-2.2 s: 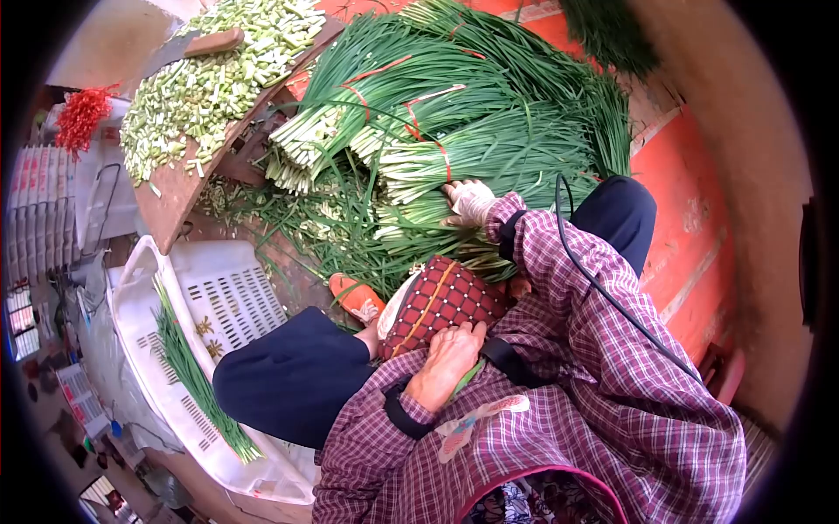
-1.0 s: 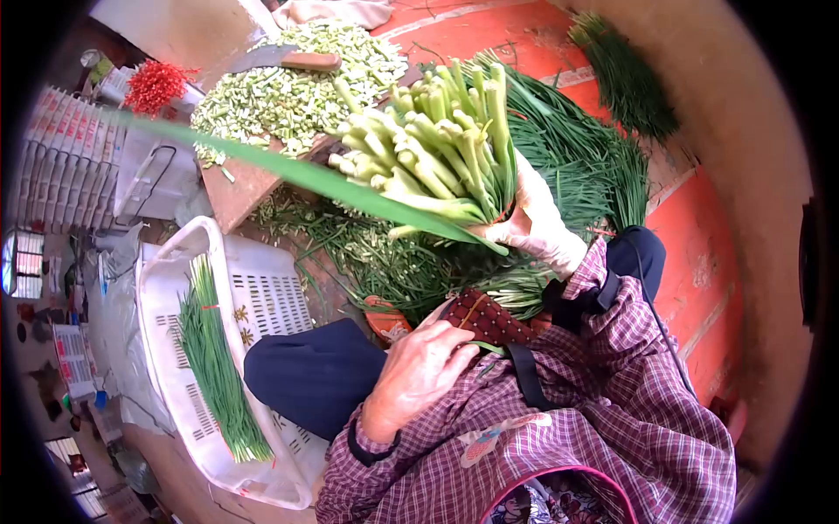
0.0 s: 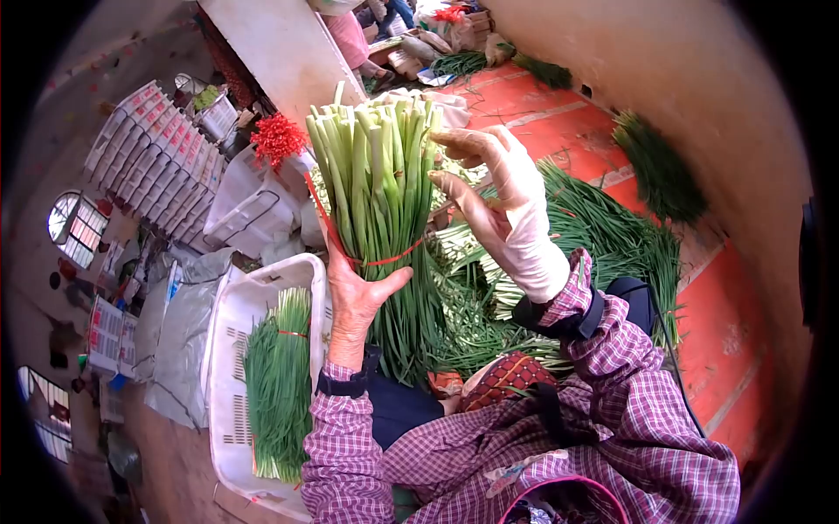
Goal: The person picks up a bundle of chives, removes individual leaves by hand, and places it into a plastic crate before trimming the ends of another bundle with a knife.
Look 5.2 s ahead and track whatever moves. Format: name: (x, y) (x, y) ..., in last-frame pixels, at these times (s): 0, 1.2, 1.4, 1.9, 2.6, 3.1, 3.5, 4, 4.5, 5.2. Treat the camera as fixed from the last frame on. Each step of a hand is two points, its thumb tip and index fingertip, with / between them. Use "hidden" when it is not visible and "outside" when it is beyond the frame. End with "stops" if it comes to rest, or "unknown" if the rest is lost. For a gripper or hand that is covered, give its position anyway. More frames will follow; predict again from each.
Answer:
chive bundle with red tie: (383, 255) (320, 258) (321, 250) (305, 253) (304, 251) (303, 258) (305, 257) (305, 255) (306, 256) (322, 243)
knife with wooden handle: hidden (394, 146) (395, 141) (398, 188) (406, 185) (397, 197) (402, 196) (398, 198) (387, 203) (399, 180)
left hand: (407, 266)/(346, 206) (324, 261)/(322, 208) (345, 248)/(320, 184) (374, 238)/(346, 185) (379, 230)/(357, 189) (379, 225)/(355, 198) (376, 223)/(359, 198) (378, 223)/(361, 198) (377, 222)/(360, 199) (351, 240)/(330, 194)
right hand: (429, 184)/(443, 134) (401, 151)/(412, 152) (408, 154)/(412, 149) (421, 215)/(424, 203) (427, 213)/(427, 202) (425, 221)/(428, 210) (428, 213)/(436, 213) (421, 216)/(425, 210) (401, 217)/(405, 216) (414, 191)/(425, 194)

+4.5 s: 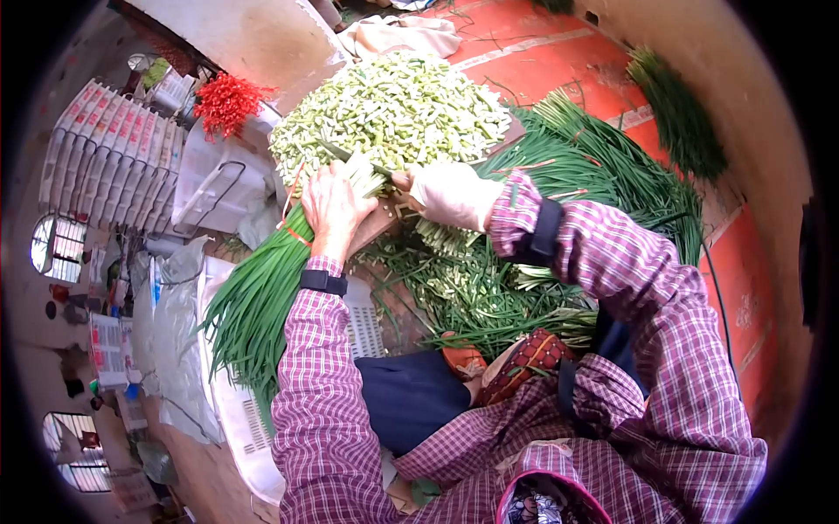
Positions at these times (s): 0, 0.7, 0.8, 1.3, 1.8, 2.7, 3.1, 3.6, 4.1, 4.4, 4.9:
chive bundle with red tie: (283, 257) (299, 240) (300, 241) (304, 235) (310, 238) (313, 233) (308, 240) (251, 299) (370, 435) (379, 437) (380, 436)
knife with wooden handle: (378, 172) (384, 142) (380, 138) (357, 164) (358, 165) (348, 155) (369, 162) (332, 172) (351, 174) stops
left hand: (366, 196)/(340, 169) (337, 227)/(299, 172) (336, 226)/(302, 173) (333, 225)/(304, 171) (335, 235)/(314, 176) (331, 234)/(307, 177) (328, 231)/(304, 178) (266, 275)/(225, 221) (389, 418)/(330, 379) (397, 417)/(336, 383) (399, 418)/(331, 386)
right hand: (400, 192)/(404, 188) (416, 159)/(431, 159) (413, 152)/(427, 155) (379, 171)/(381, 172) (394, 180)/(392, 176) (380, 166)/(390, 166) (412, 166)/(407, 168) (352, 163)/(355, 150) (403, 388)/(413, 369) (418, 401)/(430, 381) (467, 344)/(478, 343)

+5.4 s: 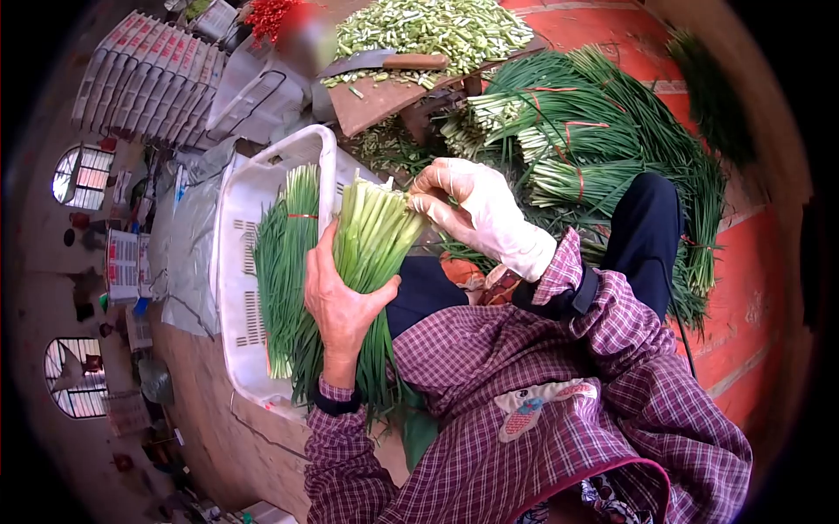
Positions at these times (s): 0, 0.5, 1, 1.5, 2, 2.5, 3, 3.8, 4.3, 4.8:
chive bundle with red tie: (367, 291) (202, 252) (296, 207) (299, 214) (397, 303) (401, 292) (398, 295) (403, 293) (400, 289) (406, 285)
left hand: (387, 273)/(333, 219) (224, 290)/(177, 225) (256, 291)/(236, 247) (277, 278)/(272, 239) (371, 340)/(360, 311) (391, 344)/(374, 314) (395, 342)/(375, 311) (418, 338)/(404, 313) (418, 333)/(411, 315) (425, 327)/(421, 312)
right hand: (419, 196)/(423, 185) (407, 196)/(394, 213) (314, 227)/(299, 216) (328, 275)/(321, 257) (451, 278)/(446, 266) (499, 170)/(490, 159) (424, 212)/(423, 205) (354, 162)/(339, 153) (357, 149)/(363, 143) (371, 143)/(374, 126)

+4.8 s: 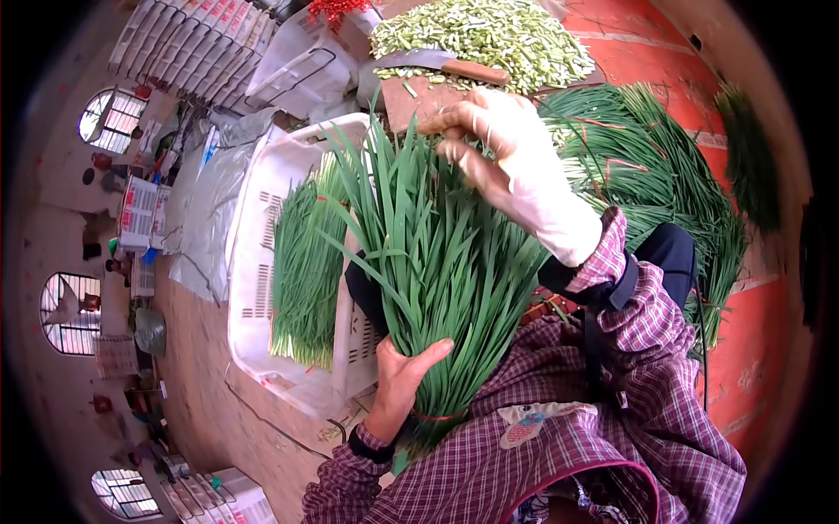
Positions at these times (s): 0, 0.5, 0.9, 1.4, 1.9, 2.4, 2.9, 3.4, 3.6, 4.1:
chive bundle with red tie: (435, 295) (437, 298) (406, 321) (410, 312) (413, 297) (420, 304) (427, 292) (420, 299) stops
left hand: (447, 338)/(445, 323) (440, 341)/(435, 321) (378, 343)/(376, 319) (381, 337)/(376, 315) (388, 333)/(389, 314) (400, 335)/(403, 317) (375, 332)/(375, 312) (383, 335)/(377, 312) (387, 335)/(376, 310) (376, 330)/(377, 312)
right hand: (437, 155)/(442, 138) (448, 144)/(459, 133) (489, 305)/(489, 280) (473, 240)/(463, 212) (460, 239)/(454, 227) (397, 195)/(397, 196) (558, 108)/(552, 84) (458, 234)/(440, 224) (446, 244)/(437, 237) (506, 166)/(507, 136)

